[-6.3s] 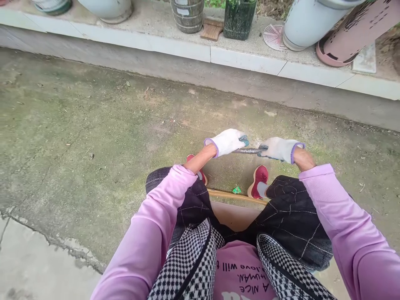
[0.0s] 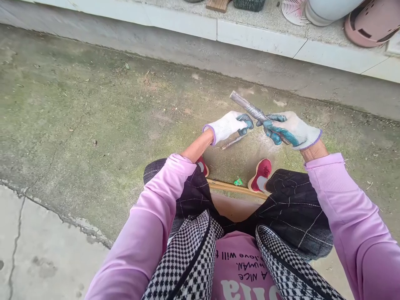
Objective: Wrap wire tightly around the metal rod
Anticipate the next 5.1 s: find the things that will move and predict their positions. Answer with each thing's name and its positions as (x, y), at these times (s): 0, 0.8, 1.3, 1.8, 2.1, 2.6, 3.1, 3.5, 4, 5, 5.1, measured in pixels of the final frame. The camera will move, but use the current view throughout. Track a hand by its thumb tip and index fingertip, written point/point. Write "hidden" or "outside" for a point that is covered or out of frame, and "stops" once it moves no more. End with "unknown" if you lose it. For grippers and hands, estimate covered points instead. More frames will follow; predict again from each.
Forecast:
thick rod with wire coil: (258, 115) (258, 114) (275, 99) (260, 137) (262, 137) (277, 118) (274, 117) (271, 117) (254, 154) (264, 136) (258, 144)
right hand: (256, 128)/(262, 129) (256, 124)/(263, 126) (271, 107)/(272, 112) (268, 151)/(265, 148) (268, 147)/(275, 147) (278, 138)/(272, 135) unknown

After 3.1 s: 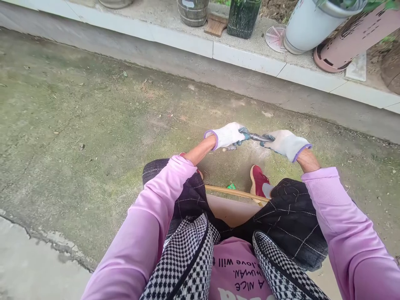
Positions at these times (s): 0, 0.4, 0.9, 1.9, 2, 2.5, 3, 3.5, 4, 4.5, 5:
thick rod with wire coil: (261, 121) (259, 121) (246, 155) (254, 137) (249, 145) (256, 133) (258, 118) (248, 146) (255, 120) (251, 139) (252, 131)

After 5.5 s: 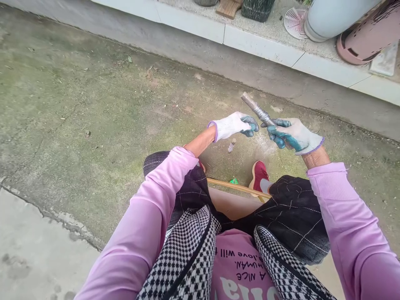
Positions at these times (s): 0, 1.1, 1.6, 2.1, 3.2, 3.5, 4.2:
thick rod with wire coil: (264, 118) (264, 125) (268, 117) (255, 144) (261, 130) (255, 141) (269, 113)
thin wooden stick spool of wire: (231, 145) (231, 145) (231, 145) (231, 145) (235, 130) (232, 134) (243, 133)
left hand: (254, 132)/(257, 129) (251, 134)/(254, 134) (250, 130)/(248, 130) (245, 136)/(244, 136) (246, 128)/(245, 127) (245, 131)/(241, 131) (256, 123)/(250, 125)
right hand: (260, 130)/(262, 129) (264, 136)/(268, 137) (266, 132)/(262, 130) (260, 154)/(266, 153) (266, 146)/(260, 141) (260, 151)/(264, 150) (263, 126)/(266, 124)

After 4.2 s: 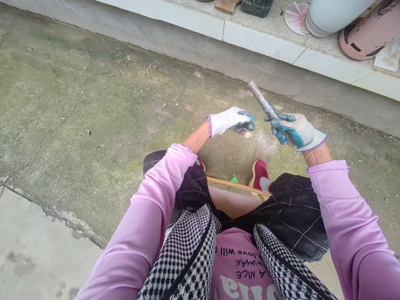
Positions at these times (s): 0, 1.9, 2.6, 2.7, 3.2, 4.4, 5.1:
thick rod with wire coil: (269, 111) (372, 93) (352, 101) (354, 104) (381, 110) (329, 86) (274, 85)
thin wooden stick spool of wire: (242, 132) (227, 153) (214, 148) (211, 154) (202, 159) (224, 107) (224, 107)
thin silver wire strand: hidden (304, 109) (294, 112) (298, 112) (305, 122) hidden hidden
left hand: (256, 122)/(250, 123) (242, 141)/(233, 142) (206, 126)/(213, 133) (204, 128)/(210, 139) (203, 132)/(204, 133) (222, 105)/(224, 96) (254, 88)/(261, 75)
right hand: (263, 124)/(266, 122) (347, 98)/(333, 102) (338, 100)/(333, 110) (336, 107)/(338, 111) (359, 116)/(365, 117) (312, 98)/(313, 99) (270, 101)/(268, 102)

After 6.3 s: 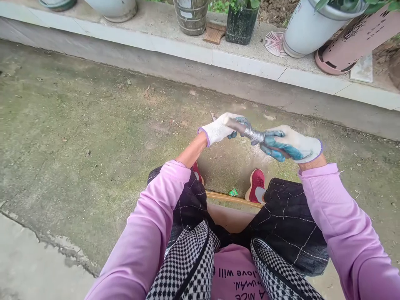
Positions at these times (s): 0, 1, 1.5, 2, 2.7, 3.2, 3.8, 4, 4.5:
thick rod with wire coil: (253, 135) (261, 116) (247, 147) (257, 129) (250, 149) (255, 137) (254, 131) (247, 151) (260, 119)
left hand: (246, 127)/(248, 126) (244, 133)/(248, 135) unknown
right hand: (260, 141)/(258, 145) (264, 124)/(268, 128) (253, 156)/(257, 155) (264, 136)/(266, 138) (257, 156)/(257, 155) (262, 142)/(264, 145) (253, 139)/(255, 141) (252, 158)/(254, 157) (260, 127)/(265, 131)

